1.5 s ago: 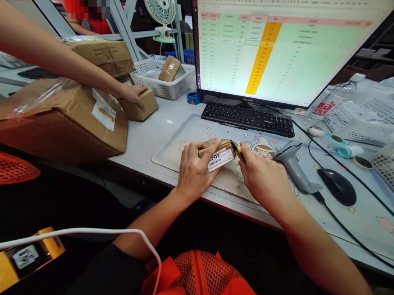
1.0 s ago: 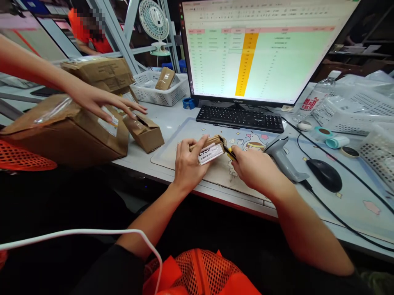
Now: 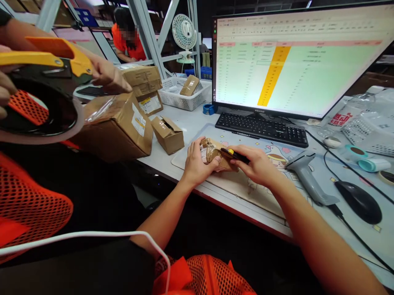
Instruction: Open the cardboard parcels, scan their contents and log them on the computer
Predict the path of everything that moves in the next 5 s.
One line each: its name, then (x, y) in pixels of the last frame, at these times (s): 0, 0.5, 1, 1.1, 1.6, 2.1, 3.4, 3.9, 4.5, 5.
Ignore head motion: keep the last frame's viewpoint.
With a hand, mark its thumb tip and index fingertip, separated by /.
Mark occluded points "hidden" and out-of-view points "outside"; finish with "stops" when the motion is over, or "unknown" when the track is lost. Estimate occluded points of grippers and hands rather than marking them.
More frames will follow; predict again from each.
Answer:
small cardboard parcel with white label: (220, 156) (219, 156) (214, 154) (213, 154) (210, 155) (215, 156) (222, 160) (229, 165) (233, 158) (234, 164)
yellow and black utility knife: (238, 156) (229, 154) (219, 148) (217, 149) (215, 151) (233, 154) (288, 182) stops
clear bubble wrap pouch: hidden hidden hidden hidden hidden hidden hidden (225, 165) (230, 157) (236, 155)
left hand: (218, 158)/(206, 139) (215, 154)/(204, 138) (213, 153)/(203, 138) (212, 153)/(202, 138) (209, 153)/(198, 140) (210, 153)/(200, 141) (215, 146)/(205, 158) (223, 178)/(230, 159) (224, 157)/(229, 157) (231, 160)/(229, 150)
right hand: (234, 160)/(226, 150) (229, 158)/(222, 152) (229, 157)/(217, 148) (228, 156)/(217, 147) (225, 157)/(214, 146) (243, 161)/(235, 156) (228, 142)/(241, 155) (237, 137)/(245, 152) (242, 137)/(246, 151) (250, 137)/(249, 152)

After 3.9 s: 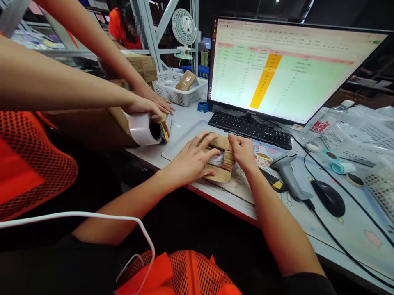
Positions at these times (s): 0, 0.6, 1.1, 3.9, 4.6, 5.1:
round white tin with blue label: hidden hidden (226, 151) (203, 150) (208, 156) (198, 150)
clear bubble wrap pouch: (215, 159) (220, 152) (226, 149) (203, 148) (209, 154) (197, 148)
left hand: (212, 171)/(220, 153) (214, 151)/(219, 152) (221, 153)/(220, 144) (200, 152)/(198, 151) (201, 155)/(199, 142) (195, 149)/(191, 145)
right hand: (229, 133)/(235, 149) (233, 133)/(236, 148) (240, 134)/(239, 149) (228, 156)/(231, 147) (222, 138)/(223, 147) (208, 156)/(212, 144)

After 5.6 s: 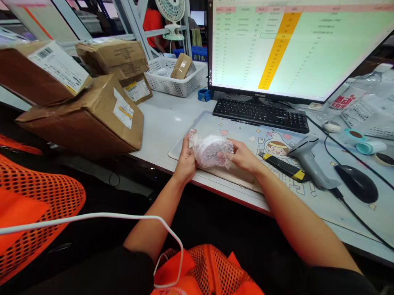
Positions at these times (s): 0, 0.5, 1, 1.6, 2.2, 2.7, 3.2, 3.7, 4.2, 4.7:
round white tin with blue label: (213, 152) (235, 134) (228, 150) (235, 158) (233, 161) (231, 156) (229, 150) (228, 152) (230, 151) (220, 130)
clear bubble wrap pouch: (211, 151) (198, 151) (214, 165) (222, 164) (219, 167) (216, 165) (214, 162) (212, 166) (214, 160) (220, 159)
grey barcode scanner: (311, 161) (311, 161) (311, 161) (307, 154) (264, 149) (308, 149) (314, 154) stops
left hand: (204, 147)/(195, 133) (198, 142)/(192, 138) (228, 160)/(224, 138) (230, 170)/(231, 151) (229, 170)/(230, 153) (226, 168)/(229, 151) (225, 160)/(226, 146) (225, 162)/(226, 145) (226, 165)/(224, 138) (213, 131)/(215, 129)
right hand: (215, 156)/(217, 149) (238, 137)/(240, 133) (241, 158)/(231, 148) (302, 163)/(311, 156) (260, 159)/(267, 161) (299, 142)/(304, 139) (273, 123)/(275, 116) (250, 123)/(251, 120) (229, 147)/(228, 137) (218, 163)/(215, 140)

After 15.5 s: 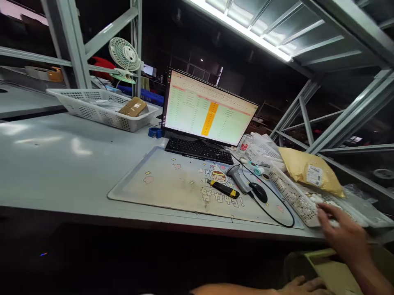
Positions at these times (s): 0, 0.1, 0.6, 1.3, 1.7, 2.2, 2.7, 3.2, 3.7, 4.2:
right hand: (311, 205)/(307, 200) (293, 198)/(289, 194) (259, 189)/(256, 181) (255, 189)/(255, 182) (256, 191)/(255, 185) (255, 192)/(255, 185) (257, 188)/(260, 180) (234, 163)/(234, 161) (193, 151)/(196, 150) (192, 151)/(195, 150)

